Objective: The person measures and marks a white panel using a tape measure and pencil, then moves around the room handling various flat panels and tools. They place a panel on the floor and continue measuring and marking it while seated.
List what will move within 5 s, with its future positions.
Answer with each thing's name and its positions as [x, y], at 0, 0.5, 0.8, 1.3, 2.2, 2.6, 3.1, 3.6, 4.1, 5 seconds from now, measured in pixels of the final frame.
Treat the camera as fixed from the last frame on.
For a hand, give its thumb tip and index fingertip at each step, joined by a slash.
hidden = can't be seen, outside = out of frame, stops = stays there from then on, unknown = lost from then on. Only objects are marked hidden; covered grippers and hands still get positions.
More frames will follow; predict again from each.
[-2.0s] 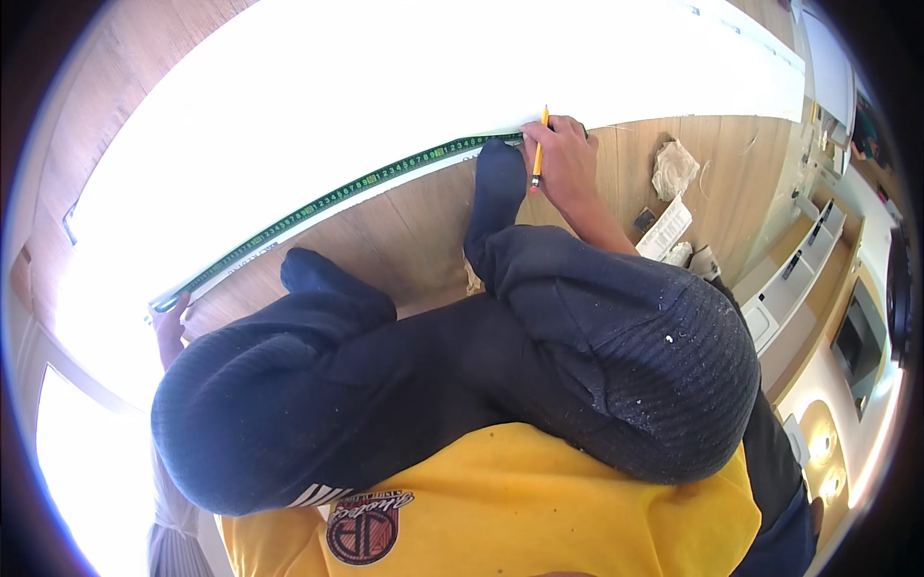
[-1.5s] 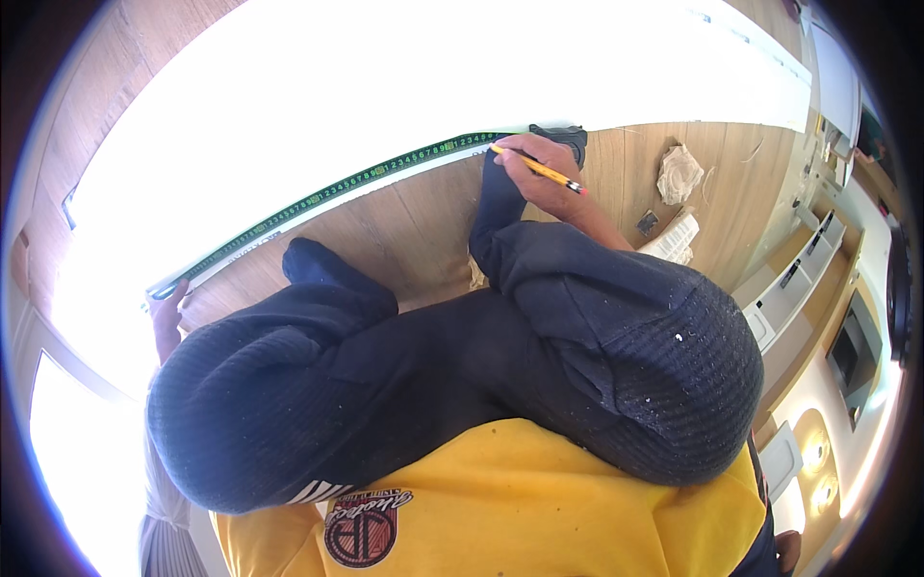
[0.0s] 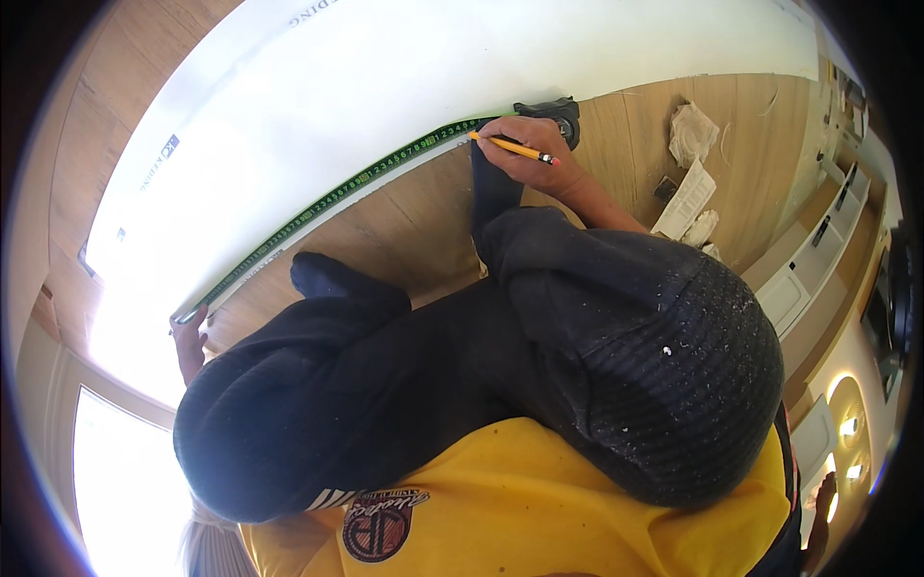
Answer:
black tape measure with green blade: [556, 120] [551, 129] [534, 131] [513, 143] outside outside outside outside outside [497, 144]
yellow pencil: [517, 149] [539, 50] [566, 149] [550, 118] outside outside outside outside outside [555, 100]
left hand: [200, 305]/[187, 308] [205, 305]/[187, 308] [215, 299]/[188, 309] [215, 293]/[178, 316] [132, 219]/[104, 259] [129, 218]/[106, 252] [127, 228]/[106, 254] [122, 231]/[102, 255] [124, 232]/[101, 257] [196, 287]/[174, 316]
right hand: [486, 142]/[484, 136] [494, 51]/[490, 46] [537, 118]/[527, 93] [540, 111]/[525, 94] outside outside outside outside outside [530, 96]/[527, 87]

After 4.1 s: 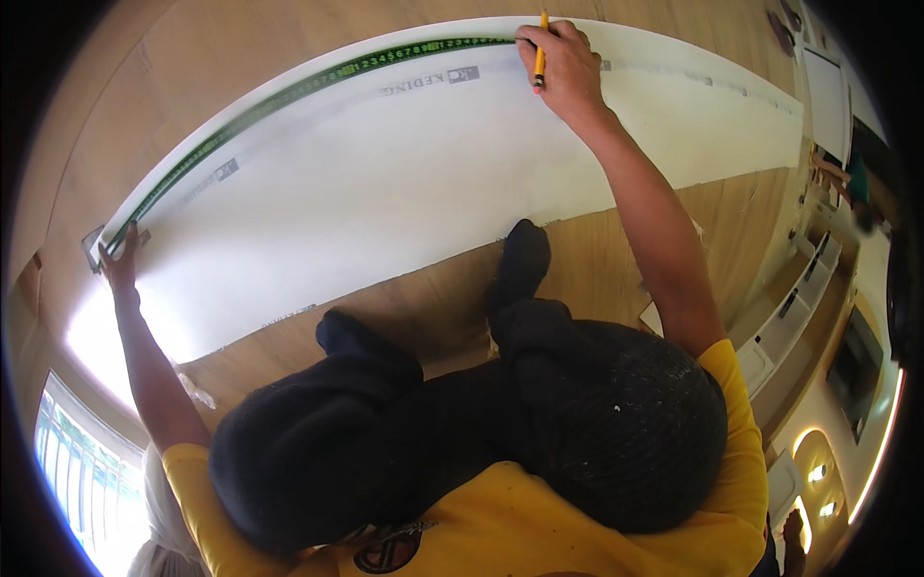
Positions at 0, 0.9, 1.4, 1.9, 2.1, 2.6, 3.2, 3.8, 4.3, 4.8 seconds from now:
black tape measure with green blade: [546, 46] [545, 254] [545, 251] [546, 253] [550, 254] [551, 246] [562, 223] [565, 214] [567, 216] [577, 212]
yellow pencil: [541, 52] [581, 212] [571, 222] [570, 227] [573, 233] [571, 225] [560, 232] [562, 222] [563, 227] [546, 257]
left hand: [134, 231]/[102, 247] [205, 315]/[172, 337] [212, 315]/[171, 339] [216, 323]/[179, 340] [218, 324]/[179, 336] [215, 324]/[180, 334] [209, 325]/[170, 335] stops
right hand: [524, 51]/[523, 40] [561, 205]/[559, 196] [557, 213]/[554, 204] [555, 219]/[551, 209] [558, 223]/[552, 212] [563, 226]/[555, 214] [552, 228]/[548, 215] [549, 217]/[547, 208] [546, 219]/[546, 205] [521, 245]/[519, 235]

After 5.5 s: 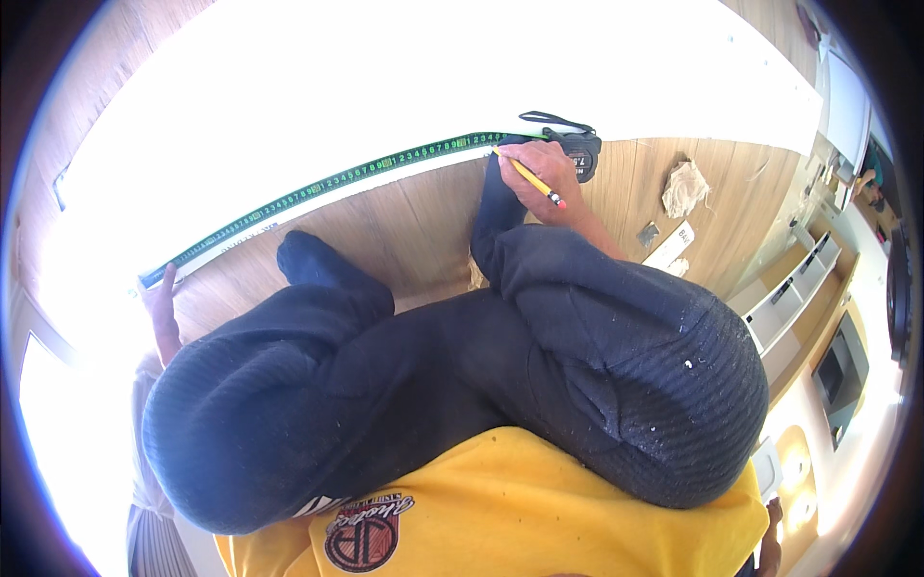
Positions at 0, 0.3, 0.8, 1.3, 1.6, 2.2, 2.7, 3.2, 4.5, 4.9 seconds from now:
black tape measure with green blade: [577, 156] [578, 155] [579, 153] [577, 152] [552, 147] [528, 66] [588, 296] [590, 383] [824, 447] [842, 438]
yellow pencil: [531, 177] [531, 178] [531, 177] [541, 174] [568, 173] [579, 85] [616, 333] [623, 386] [819, 449] [824, 428]
left hand: [172, 264]/[142, 273] [173, 265]/[141, 276] [173, 264]/[142, 275] [173, 265]/[143, 275] [170, 264]/[144, 270] [133, 267]/[121, 261] [179, 424]/[143, 407] [251, 458]/[242, 446] unknown
right hand: [506, 165]/[503, 153] [505, 164]/[503, 153] [506, 163]/[503, 152] [519, 161]/[515, 152] [547, 162]/[560, 134] [564, 109]/[569, 81] [547, 363]/[593, 223] [588, 474]/[564, 347] [827, 454]/[834, 424] [830, 422]/[831, 410]

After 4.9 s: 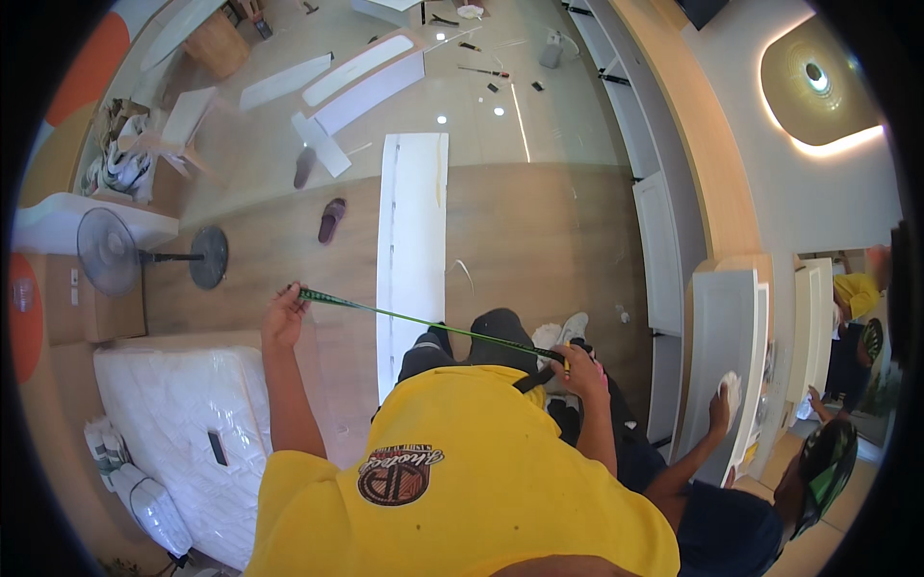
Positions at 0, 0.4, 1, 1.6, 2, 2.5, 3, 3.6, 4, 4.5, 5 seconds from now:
black tape measure with green blade: [569, 356] [559, 206] [508, 45] [456, 10] [442, 20] [441, 30] [438, 30] [430, 24] outside [457, 7] outside
yellow pencil: [566, 366] [561, 213] [510, 46] [472, 36] [456, 33] [442, 30] [439, 30] [431, 23] [412, 0] [448, 7] outside
left hand: [293, 287]/[293, 285] [378, 178]/[383, 178] [413, 74]/[417, 79] [393, 84]/[391, 97] [489, 82]/[490, 93] [457, 54]/[460, 66] [459, 49]/[460, 61] [473, 50]/[476, 62] [471, 40]/[468, 54] [559, 53]/[568, 61] outside
right hand: [556, 365]/[555, 351] [552, 230]/[550, 221] [511, 65]/[508, 64] [463, 21]/[461, 23] [447, 29]/[446, 33] [446, 42]/[442, 44] [444, 42]/[440, 43] [437, 35]/[430, 34] [428, 12]/[414, 11] [461, 18]/[440, 22] outside

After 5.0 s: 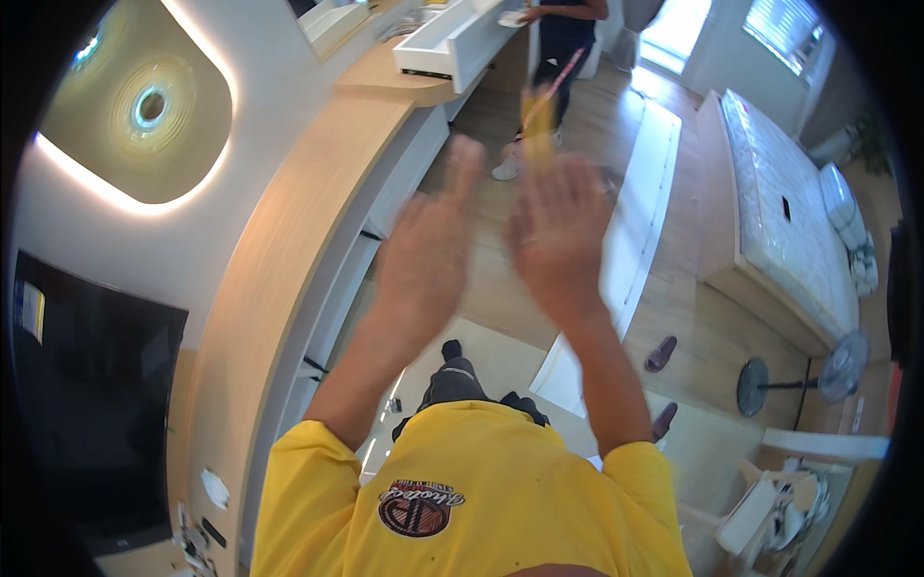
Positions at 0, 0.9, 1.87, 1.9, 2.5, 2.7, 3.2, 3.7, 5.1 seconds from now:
black tape measure with green blade: [592, 190] [345, 211] [301, 209] stops
yellow pencil: [540, 144] [358, 192] [305, 184] [299, 186] [305, 196] stops
left hand: [436, 213]/[425, 138] [277, 316]/[263, 290] [302, 274]/[288, 273] [303, 269]/[290, 269] [149, 209]/[140, 194] [128, 211]/[120, 197] [86, 220]/[72, 199] [90, 203]/[72, 197] [280, 348]/[278, 354]
right hand: [542, 207]/[555, 154] [355, 229]/[358, 196] [304, 206]/[306, 196] [306, 204]/[308, 194] [191, 124]/[180, 107] [184, 85]/[191, 52] [136, 100]/[126, 78] [122, 137]/[110, 115] [317, 273]/[321, 271]

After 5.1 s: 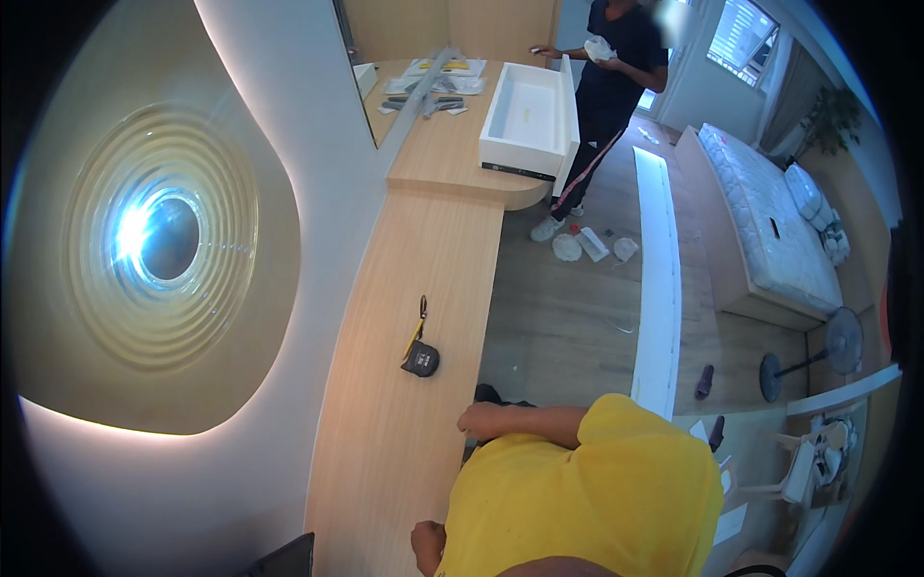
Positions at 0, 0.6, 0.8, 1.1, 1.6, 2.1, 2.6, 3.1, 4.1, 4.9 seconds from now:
left hand: [444, 524]/[438, 529] [442, 503]/[432, 497] [437, 499]/[424, 492] [440, 482]/[428, 472] [458, 482]/[449, 473] [455, 475]/[442, 461] [161, 429]/[100, 404] [163, 378]/[100, 337] [181, 337]/[130, 295] [216, 387]/[119, 381]
right hand: [470, 436]/[468, 431] [458, 431]/[456, 424] [434, 423]/[436, 425] [419, 387]/[420, 396] [436, 375]/[430, 382] outside [284, 247]/[211, 196] [167, 361]/[114, 321] [304, 172]/[165, 134] [242, 377]/[178, 230]

